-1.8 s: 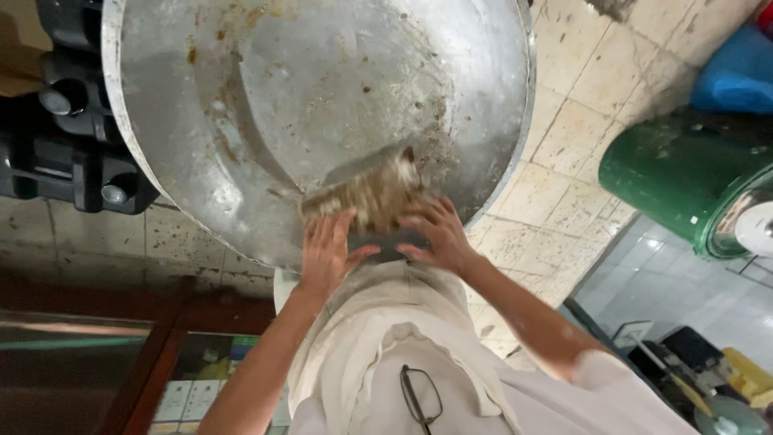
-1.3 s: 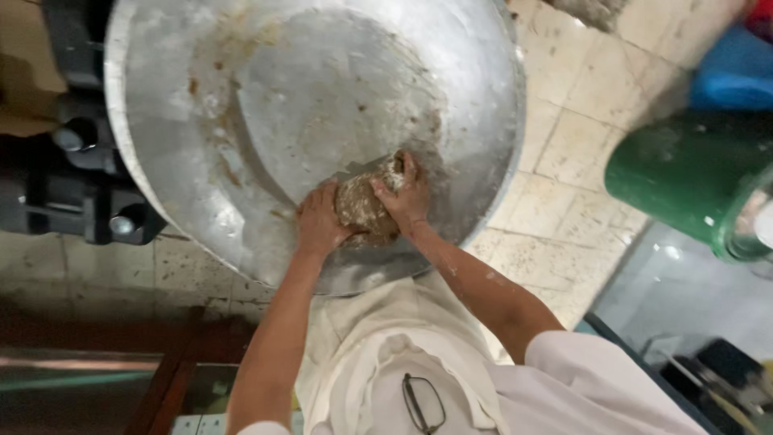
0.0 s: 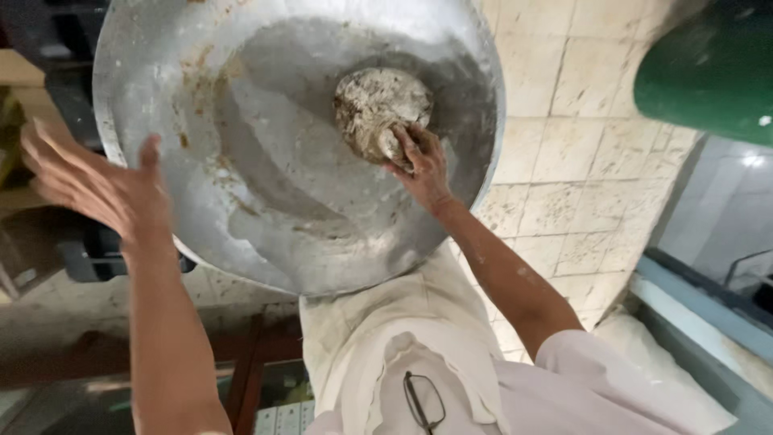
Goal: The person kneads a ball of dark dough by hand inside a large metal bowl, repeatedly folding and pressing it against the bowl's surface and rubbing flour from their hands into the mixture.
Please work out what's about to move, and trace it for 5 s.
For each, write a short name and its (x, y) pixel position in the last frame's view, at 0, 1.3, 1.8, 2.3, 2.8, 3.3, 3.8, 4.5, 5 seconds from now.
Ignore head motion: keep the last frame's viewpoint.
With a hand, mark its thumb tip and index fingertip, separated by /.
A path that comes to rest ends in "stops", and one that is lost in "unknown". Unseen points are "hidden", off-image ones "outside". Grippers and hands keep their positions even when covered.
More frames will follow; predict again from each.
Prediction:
ball of brown dough: (382, 112) (213, 102) (191, 170) (213, 200) (217, 234) (307, 200) (361, 159) (371, 132) (250, 106)
large metal bowl: (302, 109) (322, 107) (309, 88) (277, 89) (275, 91) (266, 97) (249, 151) (294, 149) (303, 156)
left hand: (130, 154)/(54, 144) (75, 142)/(82, 156) (76, 134)/(80, 149) (82, 196)/(44, 192) (123, 239)/(122, 244) (134, 240)/(131, 239) (211, 305)/(164, 317) outside/(93, 21) (157, 8)/(103, 25)
right hand: (386, 164)/(399, 135) (219, 62)/(230, 54) (201, 213)/(172, 189) (191, 162)/(186, 126) (216, 255)/(224, 220) (357, 249)/(329, 228) (396, 196)/(436, 152) (395, 139)/(392, 120) (204, 118)/(247, 82)

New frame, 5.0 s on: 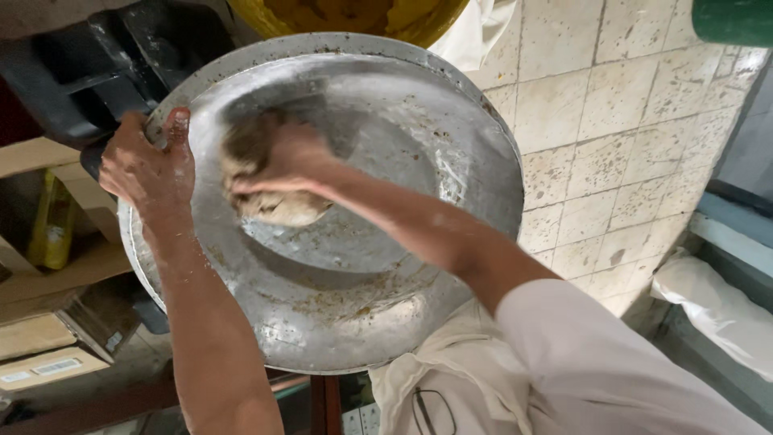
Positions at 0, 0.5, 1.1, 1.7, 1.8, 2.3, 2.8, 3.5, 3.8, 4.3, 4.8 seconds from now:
ball of brown dough: (272, 169) (255, 237) (266, 216) (292, 210) (293, 214) (294, 212) (299, 214) (312, 235) (319, 223) (301, 205) (307, 201)
large metal bowl: (324, 199) (306, 198) (263, 189) stops
left hand: (190, 113)/(154, 133) (183, 155)/(122, 128) (276, 195)/(262, 182) (272, 192)/(256, 183) (317, 242)/(287, 227) (316, 210)/(287, 179) (295, 199)/(272, 180) (303, 192)/(289, 186) (301, 197)/(272, 180) (249, 224)/(238, 206) (252, 188)/(232, 174)
right hand: (237, 189)/(267, 148) (290, 273)/(237, 238) (270, 190)/(262, 177) (298, 186)/(300, 174) (338, 240)/(328, 221) (284, 207)/(280, 175) (289, 194)/(292, 167) (303, 192)/(311, 175) (305, 178)/(312, 157) (330, 170)/(321, 141) (306, 149)/(306, 133)

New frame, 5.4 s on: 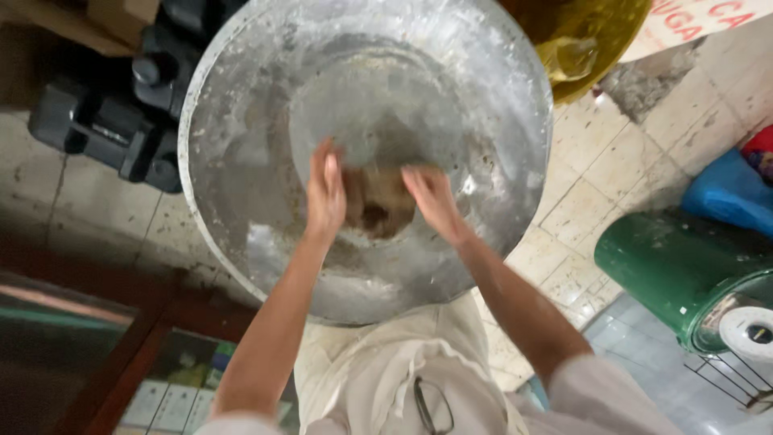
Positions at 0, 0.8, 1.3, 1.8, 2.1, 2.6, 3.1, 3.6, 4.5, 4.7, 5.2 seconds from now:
ball of brown dough: (378, 199) (376, 175) (384, 224) (377, 202) (384, 197) (381, 228) (372, 141) (363, 124) (365, 134) stops
left hand: (333, 159)/(334, 141) (358, 141)/(348, 132) (388, 264)/(373, 211) (364, 202)/(352, 173) (325, 196)/(301, 176) (351, 224)/(345, 219) (313, 131)/(298, 113) (346, 90)/(342, 71) (369, 171)/(356, 102) (357, 144)/(363, 86) (359, 170)/(359, 121)
right hand: (407, 171)/(413, 186) (359, 134)/(374, 122) (393, 252)/(396, 221) (362, 164)/(380, 159) (450, 169)/(458, 163) (418, 209)/(420, 203) (355, 163)/(363, 132) (354, 103)/(360, 80) (369, 151)/(378, 124) (364, 116)/(380, 83) (361, 163)/(382, 124)

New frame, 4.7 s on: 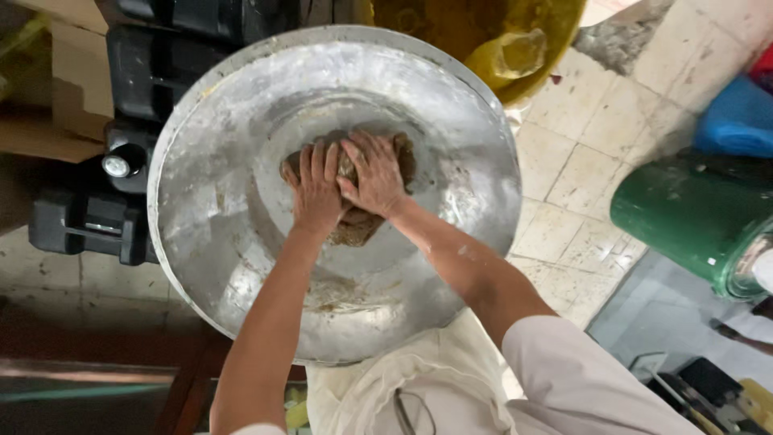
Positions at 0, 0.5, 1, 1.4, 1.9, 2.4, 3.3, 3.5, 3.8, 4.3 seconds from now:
ball of brown dough: (350, 185) (345, 185) (342, 179) (336, 191) (356, 204) (373, 224) (349, 225) (343, 175) (356, 187) (345, 182)
left hand: (343, 190)/(331, 138) (349, 215)/(333, 173) (334, 184)/(324, 147) (301, 151)/(296, 140) (332, 198)/(300, 169) (355, 261)/(324, 234) (289, 221)/(274, 201) (286, 207)/(270, 191) (345, 174)/(324, 155) (311, 148)/(308, 141)
right hand: (336, 169)/(343, 133) (346, 211)/(355, 171) (332, 172)/(332, 144) (314, 122)/(343, 136) (332, 197)/(332, 156) (412, 220)/(413, 190) (352, 228)/(364, 201) (328, 204)/(334, 173) (371, 195)/(372, 167) (326, 154)/(329, 133)

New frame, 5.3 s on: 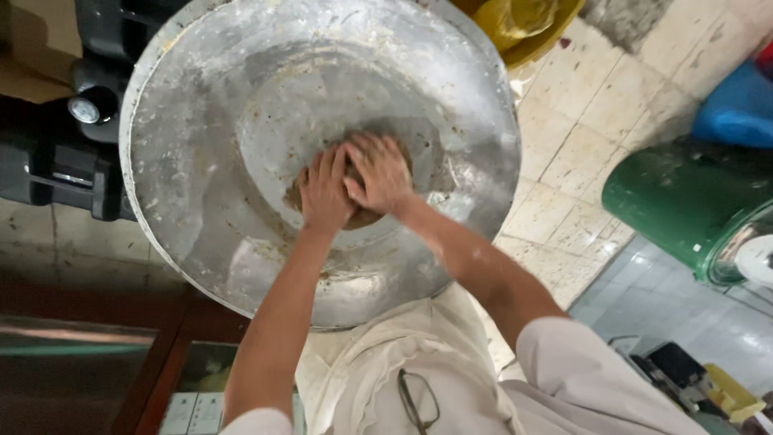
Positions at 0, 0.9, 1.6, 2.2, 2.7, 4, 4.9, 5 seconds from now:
ball of brown dough: (351, 181) (380, 217) (374, 217) (408, 201) (385, 147) (371, 212) (370, 230) (370, 225)
left hand: (354, 180)/(342, 146) (378, 252)/(358, 199) (325, 214)/(313, 213) (327, 218)/(314, 194) (388, 162)/(375, 120) (370, 190)/(358, 164) (369, 221)/(358, 197) (368, 216)/(357, 190)
right hand: (344, 177)/(349, 144) (402, 192)/(420, 171) (408, 190)/(416, 184) (426, 217)/(447, 178) (392, 174)/(416, 140) (378, 210)/(385, 193) (379, 234)/(384, 214) (374, 222)/(379, 199)

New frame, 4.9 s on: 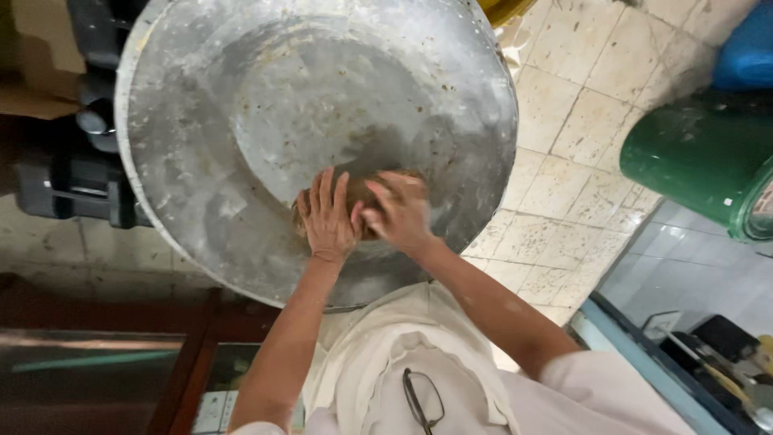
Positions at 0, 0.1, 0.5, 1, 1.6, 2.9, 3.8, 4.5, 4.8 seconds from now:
ball of brown dough: (359, 205) (359, 200) (355, 183) (375, 223) (386, 177) (337, 111) (341, 127) (350, 168) (350, 157)
left hand: (357, 196)/(343, 172) (357, 191)/(341, 165) (341, 148)/(327, 141) (320, 211)/(316, 209) (305, 178)/(318, 156) (313, 33)/(306, 42) (334, 99)/(310, 72) (350, 167)/(338, 139) (347, 141)/(326, 113)
right hand: (369, 208)/(372, 187) (363, 196)/(365, 171) (351, 150)/(361, 131) (415, 182)/(423, 170) (432, 166)/(431, 144) (329, 49)/(340, 42) (333, 77)/(347, 69) (341, 156)/(344, 132) (330, 110)/(346, 103)

